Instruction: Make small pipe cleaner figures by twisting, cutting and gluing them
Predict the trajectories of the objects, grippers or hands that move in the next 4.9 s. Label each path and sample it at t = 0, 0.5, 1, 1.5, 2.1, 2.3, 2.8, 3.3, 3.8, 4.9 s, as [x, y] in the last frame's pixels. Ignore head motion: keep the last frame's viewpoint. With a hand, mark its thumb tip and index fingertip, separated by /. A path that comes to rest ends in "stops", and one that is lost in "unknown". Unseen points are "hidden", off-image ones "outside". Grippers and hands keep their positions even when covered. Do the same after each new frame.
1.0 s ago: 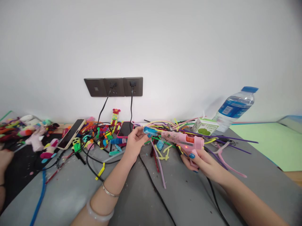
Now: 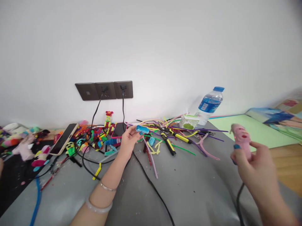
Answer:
pink hot glue gun: [206, 145] [230, 154] [227, 155] stops
blue pipe cleaner figure body: [143, 129] [143, 130] [144, 130] [145, 132] [147, 134] stops
left hand: [142, 132]/[138, 128] [142, 132]/[140, 128] [142, 132]/[141, 129] [145, 133]/[142, 129] [147, 135]/[143, 133] stops

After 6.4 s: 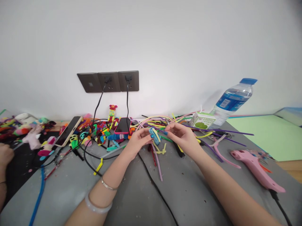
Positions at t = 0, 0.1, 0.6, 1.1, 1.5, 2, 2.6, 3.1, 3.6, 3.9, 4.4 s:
short pale yellow pipe cleaner piece: [156, 134] [156, 134] [157, 136] [157, 136] [157, 136] [157, 137] [157, 137] [159, 139] [159, 140] [159, 140] [157, 135]
left hand: [155, 135]/[155, 131] [155, 135]/[155, 131] [156, 136]/[156, 133] [157, 137]/[156, 134] [157, 137]/[155, 136] [157, 138]/[154, 137] [157, 137]/[155, 135] [157, 138]/[155, 136] [158, 139]/[154, 137] [158, 139]/[154, 138] [156, 136]/[154, 134]
right hand: [165, 132]/[166, 133] [166, 132]/[165, 133] [163, 135]/[161, 136] [163, 135]/[161, 138] [163, 136]/[161, 139] [163, 136]/[161, 140] [165, 134]/[163, 137] [163, 135]/[161, 139] [162, 136]/[161, 139] [162, 136]/[160, 139] [163, 135]/[161, 134]

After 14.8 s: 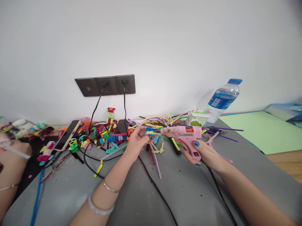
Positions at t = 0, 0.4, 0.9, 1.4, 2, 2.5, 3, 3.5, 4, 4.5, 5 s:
pink hot glue gun: [187, 136] [187, 137] [188, 137] [188, 136] [194, 131] [195, 128] [192, 130] [188, 134] [185, 137] stops
left hand: [152, 134]/[148, 130] [152, 134]/[148, 130] [151, 133]/[147, 129] [149, 132]/[144, 128] [148, 131]/[143, 128] [148, 131]/[143, 128] [150, 133]/[145, 129] [155, 138]/[150, 132] stops
right hand: [192, 141]/[187, 154] [191, 143]/[189, 158] [192, 143]/[192, 160] [191, 142]/[195, 162] [196, 142]/[190, 149] [196, 137]/[191, 146] [193, 139]/[185, 144] [188, 142]/[184, 152] [185, 145]/[188, 157] [184, 145]/[184, 154] [185, 144]/[188, 156]

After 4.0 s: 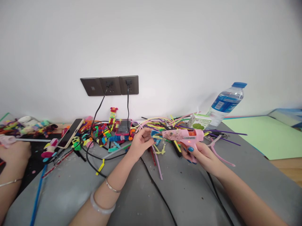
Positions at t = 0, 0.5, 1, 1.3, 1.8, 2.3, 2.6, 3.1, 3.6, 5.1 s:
left hand: [158, 140]/[153, 133] [157, 140]/[153, 133] [157, 140]/[153, 133] [156, 139]/[152, 132] stops

